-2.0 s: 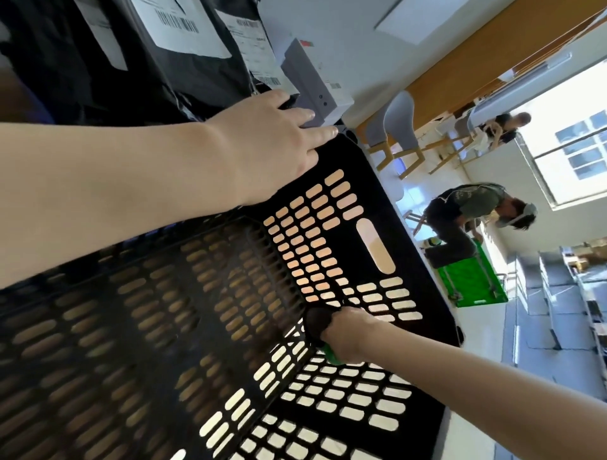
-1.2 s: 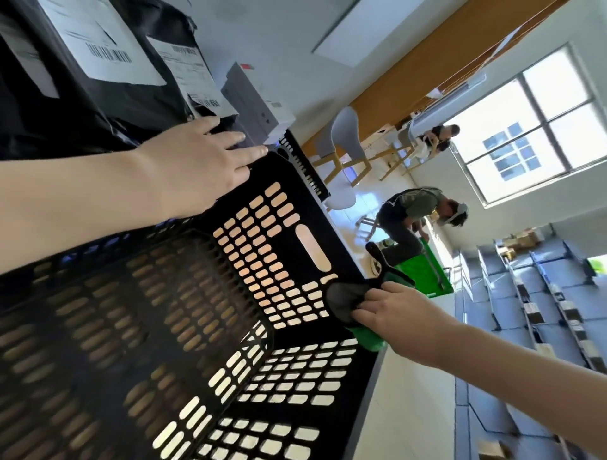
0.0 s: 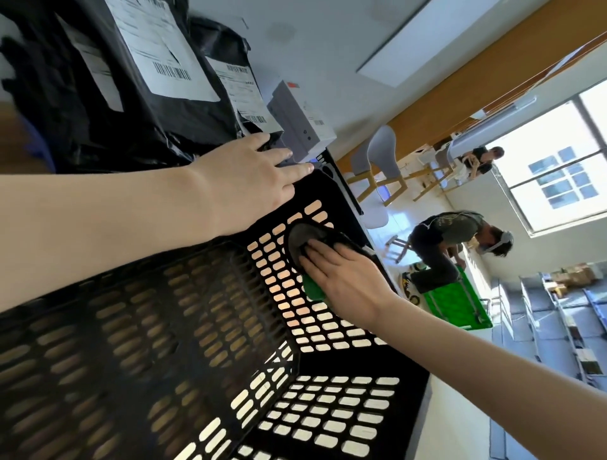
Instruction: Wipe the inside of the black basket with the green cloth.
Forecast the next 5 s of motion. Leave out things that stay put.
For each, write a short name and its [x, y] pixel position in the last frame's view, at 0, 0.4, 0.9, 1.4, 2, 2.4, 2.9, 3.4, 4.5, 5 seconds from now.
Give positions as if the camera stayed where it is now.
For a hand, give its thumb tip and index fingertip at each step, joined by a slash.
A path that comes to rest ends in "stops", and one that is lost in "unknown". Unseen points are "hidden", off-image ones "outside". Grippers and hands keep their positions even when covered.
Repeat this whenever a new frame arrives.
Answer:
green and black cloth: [313, 251] [318, 278] [309, 252] [347, 309] [341, 303] [305, 337] [220, 371] [222, 377] outside outside
left hand: [262, 200]/[294, 183] [261, 198]/[292, 180] [260, 198]/[291, 180] [262, 201]/[295, 178] [277, 260]/[315, 221] [272, 352]/[313, 294] outside unknown
right hand: [321, 280]/[304, 249] [334, 306]/[318, 282] [320, 281]/[303, 252] [363, 332]/[338, 321] [347, 336]/[315, 306] [318, 342]/[300, 316] [243, 357]/[202, 344] [206, 369]/[152, 365] outside outside

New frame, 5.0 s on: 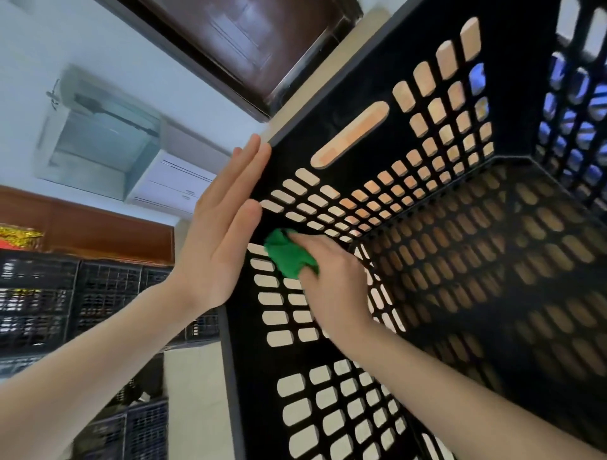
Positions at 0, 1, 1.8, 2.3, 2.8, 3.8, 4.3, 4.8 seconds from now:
green and black cloth: [289, 253] [283, 292] [341, 316] [270, 397] [304, 371] [257, 255] [286, 371] [311, 287]
left hand: [252, 194]/[261, 147] [263, 202]/[291, 200] [264, 205]/[289, 202] [264, 205]/[285, 199] [263, 203]/[286, 196] [249, 191]/[274, 166] stops
right hand: [305, 263]/[291, 227] [308, 315]/[287, 274] [365, 344]/[346, 304] [266, 414]/[251, 384] [314, 389]/[296, 344] [270, 265]/[255, 222] [285, 382]/[279, 344] [324, 308]/[310, 275]

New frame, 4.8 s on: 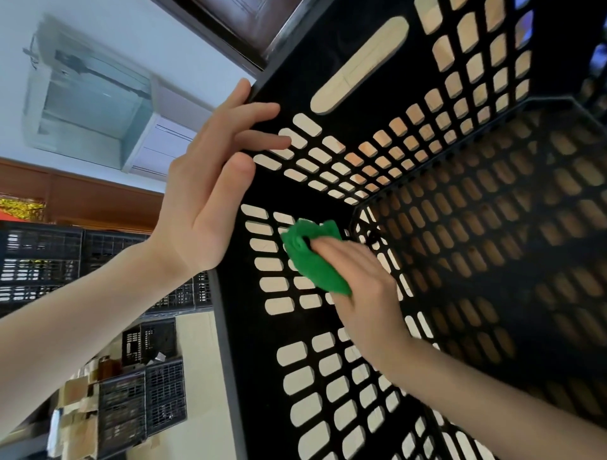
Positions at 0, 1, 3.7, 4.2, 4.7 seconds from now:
green and black cloth: [314, 254] [377, 265] [341, 367] [356, 371] [384, 377]
right hand: [328, 277]/[313, 241] [392, 289]/[381, 241] [357, 379]/[336, 362] [361, 391]/[339, 349] [387, 387]/[383, 364]

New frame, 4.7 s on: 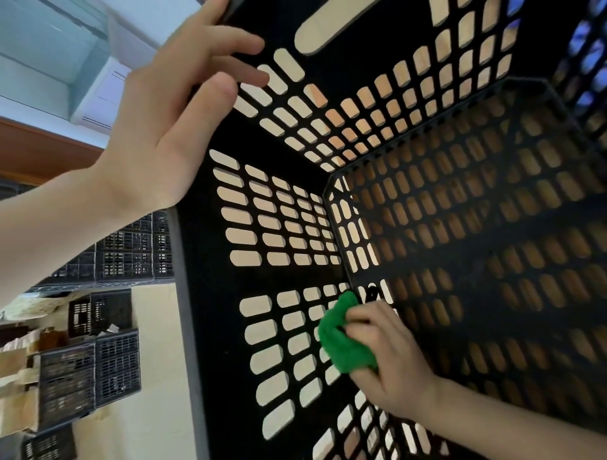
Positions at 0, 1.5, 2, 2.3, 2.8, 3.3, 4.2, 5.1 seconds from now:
green and black cloth: [345, 334] [223, 424] [359, 339] [276, 430] [358, 365] outside [304, 434] [263, 387]
left hand: [224, 73]/[250, 42] [179, 324]/[242, 221] [245, 318]/[288, 267] [243, 314]/[283, 281] [242, 309]/[285, 275] [241, 308]/[284, 265] [242, 311]/[282, 263] [207, 301]/[244, 202]
right hand: [347, 343]/[345, 321] [219, 427]/[185, 371] [361, 346]/[355, 336] [288, 451]/[258, 434] [367, 376]/[357, 373] outside outside/[294, 422] [266, 398]/[247, 345]

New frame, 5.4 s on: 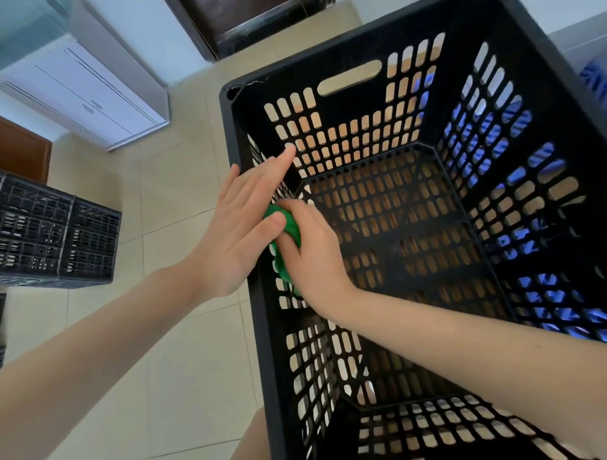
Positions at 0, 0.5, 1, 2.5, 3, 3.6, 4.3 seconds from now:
green and black cloth: [285, 237] [298, 322] [288, 320] [338, 356] [302, 382] [317, 357] [327, 384]
left hand: [279, 206]/[287, 150] [289, 209]/[301, 157] [284, 200]/[296, 155] [309, 290]/[321, 260] [308, 283]/[322, 253] [306, 280]/[318, 252] [307, 276]/[317, 248]
right hand: [277, 227]/[272, 205] [297, 320]/[282, 288] [286, 316]/[273, 286] [327, 333]/[330, 324] [291, 374]/[288, 357] [319, 350]/[311, 334] [310, 353]/[315, 342]

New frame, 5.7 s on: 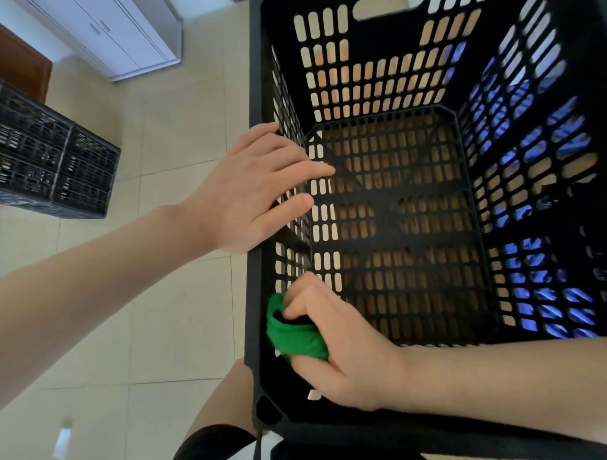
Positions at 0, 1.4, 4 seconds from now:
green and black cloth: [294, 331] [302, 329] [281, 58]
right hand: [288, 344]/[287, 320] [319, 337]/[293, 336] [282, 34]/[286, 9]

